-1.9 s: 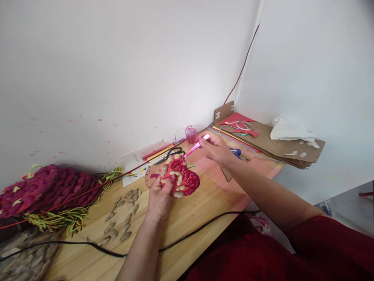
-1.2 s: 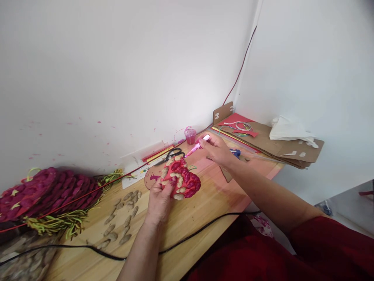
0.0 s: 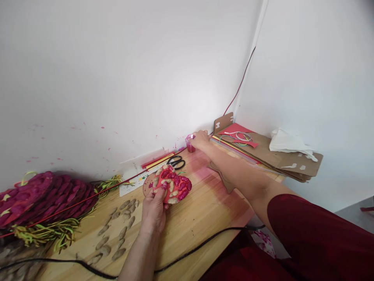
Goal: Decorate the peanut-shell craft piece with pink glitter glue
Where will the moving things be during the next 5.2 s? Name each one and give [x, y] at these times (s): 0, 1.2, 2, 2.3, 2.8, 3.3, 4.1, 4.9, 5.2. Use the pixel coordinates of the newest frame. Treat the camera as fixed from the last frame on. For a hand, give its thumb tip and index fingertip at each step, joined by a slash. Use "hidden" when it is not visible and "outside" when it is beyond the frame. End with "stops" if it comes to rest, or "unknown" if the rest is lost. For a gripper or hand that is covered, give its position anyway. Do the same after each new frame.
pink and white glue applicator pen: [191, 138] [196, 160] [190, 172] [189, 174] [189, 174] [190, 175] [193, 169] [198, 163] [200, 159]
left hand: [170, 182]/[166, 184] [170, 182]/[165, 177] [172, 187]/[171, 185] [173, 187]/[171, 185] [174, 187]/[171, 184] [172, 184]/[168, 181] [170, 183]/[165, 188] [166, 185]/[170, 178] [166, 186]/[170, 178]
right hand: [188, 139]/[191, 139] [196, 157]/[196, 159] [188, 172]/[187, 174] [188, 173]/[187, 176] [187, 175]/[186, 177] [188, 175]/[187, 177] [194, 167]/[192, 169] [200, 158]/[197, 160] [202, 153]/[199, 156]

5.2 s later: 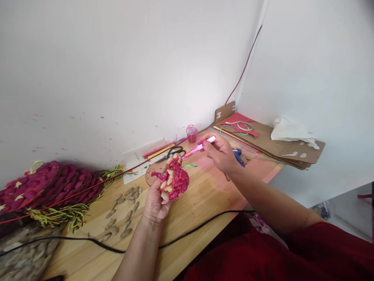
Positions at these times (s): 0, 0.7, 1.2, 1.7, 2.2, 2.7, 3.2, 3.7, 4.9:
pink and white glue applicator pen: [200, 147] [199, 149] [196, 150] [195, 154] [195, 152] [194, 154] [198, 149] [196, 153] [190, 160]
left hand: [168, 173]/[171, 166] [171, 172]/[171, 171] [173, 171]/[171, 174] [176, 171]/[172, 171] [174, 172]/[171, 169] [175, 172]/[171, 166] [176, 171]/[172, 169] [175, 171]/[171, 172] [176, 175]/[175, 174]
right hand: [202, 140]/[199, 144] [199, 145]/[198, 147] [197, 147]/[196, 150] [195, 151]/[195, 154] [195, 151]/[193, 153] [195, 151]/[194, 154] [199, 146]/[198, 148] [198, 149]/[197, 151] [188, 160]/[188, 162]

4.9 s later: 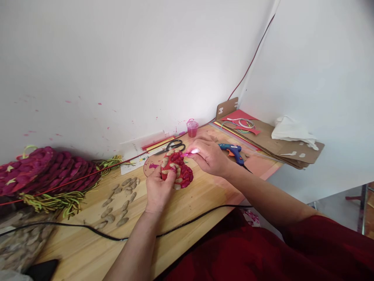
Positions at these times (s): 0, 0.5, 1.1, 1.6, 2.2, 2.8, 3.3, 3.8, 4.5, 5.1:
pink and white glue applicator pen: [190, 154] [188, 160] [189, 163] [195, 150] [197, 148] [200, 145] [203, 140] [202, 143] stops
right hand: [188, 153]/[188, 155] [186, 159]/[186, 161] [188, 163]/[186, 165] [198, 147]/[196, 149] [200, 145]/[198, 147] [202, 140]/[200, 143] [206, 134]/[203, 139] [205, 135]/[202, 141] [205, 138]/[201, 143] [205, 142]/[201, 143]

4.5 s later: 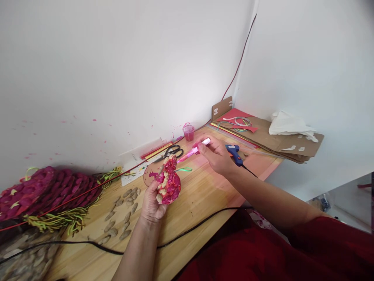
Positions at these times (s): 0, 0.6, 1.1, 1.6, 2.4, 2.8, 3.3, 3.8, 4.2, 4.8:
pink and white glue applicator pen: [195, 149] [195, 150] [193, 156] [193, 157] [196, 148] stops
right hand: [197, 144]/[195, 148] [197, 148]/[194, 149] [196, 155]/[193, 156] [195, 156]/[192, 157] [199, 143]/[196, 146] [199, 145]/[195, 149] [199, 145]/[195, 148] [199, 144]/[196, 148] [199, 144]/[196, 146] [198, 149]/[195, 151]

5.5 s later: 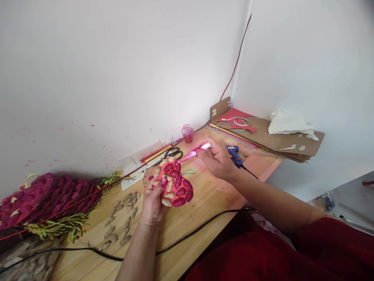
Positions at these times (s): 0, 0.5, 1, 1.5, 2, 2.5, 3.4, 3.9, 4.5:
left hand: [167, 179]/[162, 173] [165, 180]/[160, 171] [170, 180]/[168, 179] [169, 179]/[165, 172] [167, 180]/[163, 173] [163, 180]/[160, 171] [165, 179]/[162, 174] [163, 179]/[160, 170] [163, 179]/[164, 174]

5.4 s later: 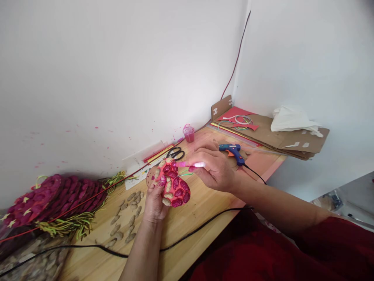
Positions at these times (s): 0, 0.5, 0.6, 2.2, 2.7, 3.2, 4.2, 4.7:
red peanut-shell craft piece: [173, 183] [174, 183] [175, 183] [175, 181] [172, 180] [170, 183] [167, 177] [165, 174]
pink and white glue applicator pen: [190, 165] [195, 151] [196, 150] [193, 159] [190, 146] [188, 119] [190, 124] [194, 126]
left hand: [167, 177]/[163, 169] [168, 179]/[163, 172] [169, 178]/[164, 171] [174, 176]/[169, 173] [168, 173]/[163, 170] [167, 174]/[161, 170] unknown
right hand: [191, 167]/[187, 168] [198, 144]/[196, 148] [198, 145]/[196, 148] [194, 159]/[192, 160] [189, 145]/[187, 146] [188, 115]/[189, 117] [187, 125]/[189, 126] [194, 118]/[193, 124]

